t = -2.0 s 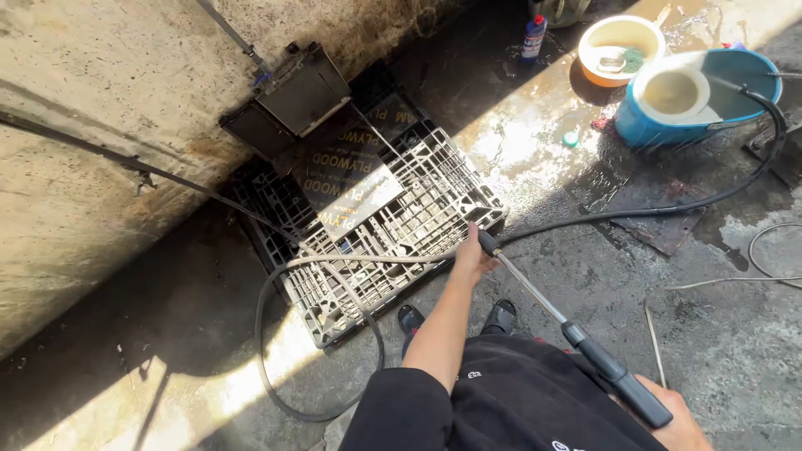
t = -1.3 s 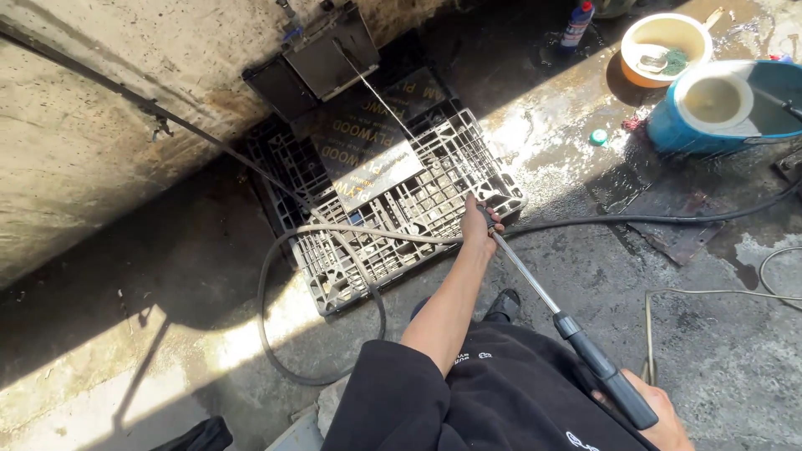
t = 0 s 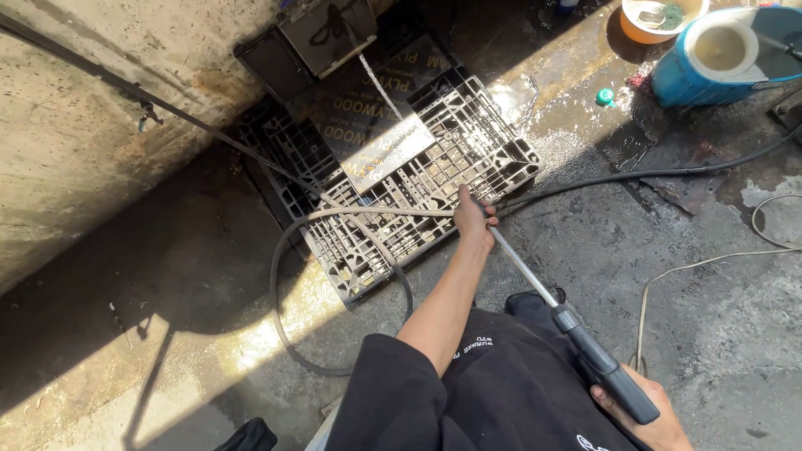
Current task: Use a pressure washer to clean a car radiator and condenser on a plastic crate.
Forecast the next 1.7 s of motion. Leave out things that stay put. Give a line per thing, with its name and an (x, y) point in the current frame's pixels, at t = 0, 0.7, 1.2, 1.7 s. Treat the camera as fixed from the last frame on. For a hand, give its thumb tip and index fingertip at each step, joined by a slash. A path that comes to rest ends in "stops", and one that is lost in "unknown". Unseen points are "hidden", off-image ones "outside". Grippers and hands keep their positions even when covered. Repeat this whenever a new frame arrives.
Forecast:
left hand: (464, 186)/(477, 199) (449, 197)/(465, 208) stops
right hand: (595, 391)/(601, 379) (581, 390)/(587, 373) (589, 382)/(597, 356) (592, 377)/(595, 351)

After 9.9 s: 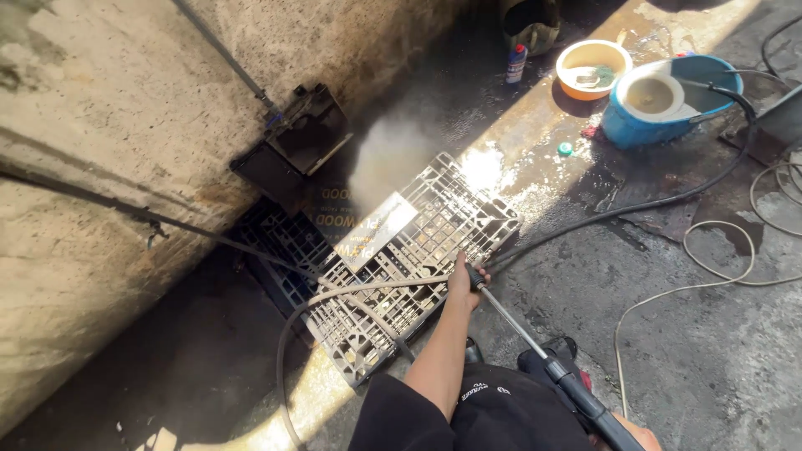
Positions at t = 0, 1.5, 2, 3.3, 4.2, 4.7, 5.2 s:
pressure washer spray gun: (553, 367) (525, 351) (529, 348) (569, 342) (519, 332) (511, 332) (505, 329)
left hand: (460, 250)/(474, 260) (440, 251)/(439, 259) (442, 257)/(441, 265) (472, 242)/(475, 252) (424, 245)/(436, 257) (407, 249)/(422, 258) (403, 253)/(415, 260)

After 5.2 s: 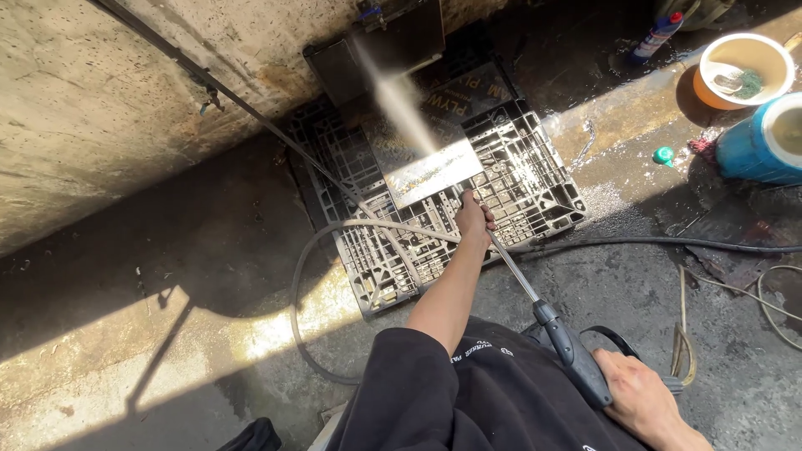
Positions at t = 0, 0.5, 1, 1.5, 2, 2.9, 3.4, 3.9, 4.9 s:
pressure washer spray gun: (544, 312) (538, 313) (534, 308) (524, 300) (516, 292) (439, 210) (442, 216) (441, 219) (441, 225)
left hand: (468, 191)/(477, 203) (462, 197)/(468, 207) (460, 192)/(466, 203) (449, 193)/(461, 206) (442, 186)/(457, 198) (391, 338)/(395, 346) (402, 292)/(406, 299) (403, 315)/(406, 321) (403, 309)/(407, 315)
right hand: (599, 389)/(592, 360) (593, 389)/(587, 358) (593, 384)/(587, 355) (588, 377)/(573, 337) (579, 368)/(565, 333) (482, 257)/(481, 240) (481, 265)/(481, 247) (479, 270)/(479, 253) (479, 275)/(479, 257)

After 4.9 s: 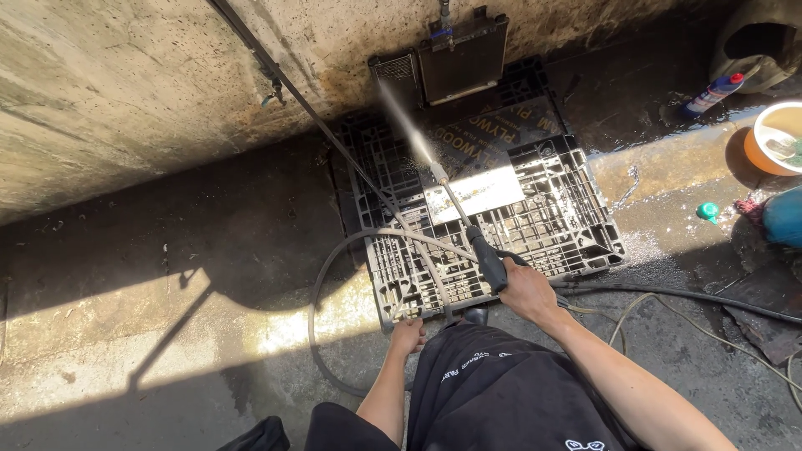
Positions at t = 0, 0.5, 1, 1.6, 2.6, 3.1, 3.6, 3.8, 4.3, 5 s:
pressure washer spray gun: (475, 236) (478, 237) (495, 235) (495, 235) (490, 232) (496, 234) (498, 235) (487, 235) stops
right hand: (509, 289)/(510, 272) (511, 291)/(513, 276) (522, 290)/(525, 273) (525, 290)/(527, 275) (518, 281)/(521, 267) (524, 286)/(525, 270) (525, 288)/(529, 272) (520, 290)/(521, 274) stops

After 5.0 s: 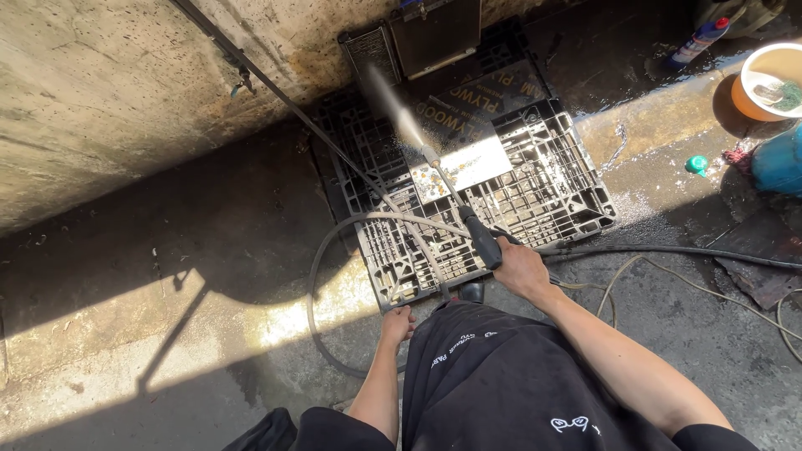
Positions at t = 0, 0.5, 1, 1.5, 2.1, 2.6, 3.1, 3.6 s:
pressure washer spray gun: (466, 214) (462, 220) (459, 222) (458, 221) (465, 233) (565, 330) (549, 316) (573, 303)
left hand: (409, 306)/(412, 310) (409, 306)/(412, 310) (410, 305)/(413, 309) (411, 305)/(415, 309) (416, 285)/(425, 298) (472, 190)/(476, 200) (485, 195)/(481, 204) (483, 184)/(484, 195)
right hand: (502, 266)/(503, 250) (497, 268)/(498, 254) (497, 268)/(497, 254) (493, 272)/(493, 256) (502, 288)/(503, 270) (604, 411)/(607, 389) (590, 393)/(595, 377) (617, 381)/(612, 365)

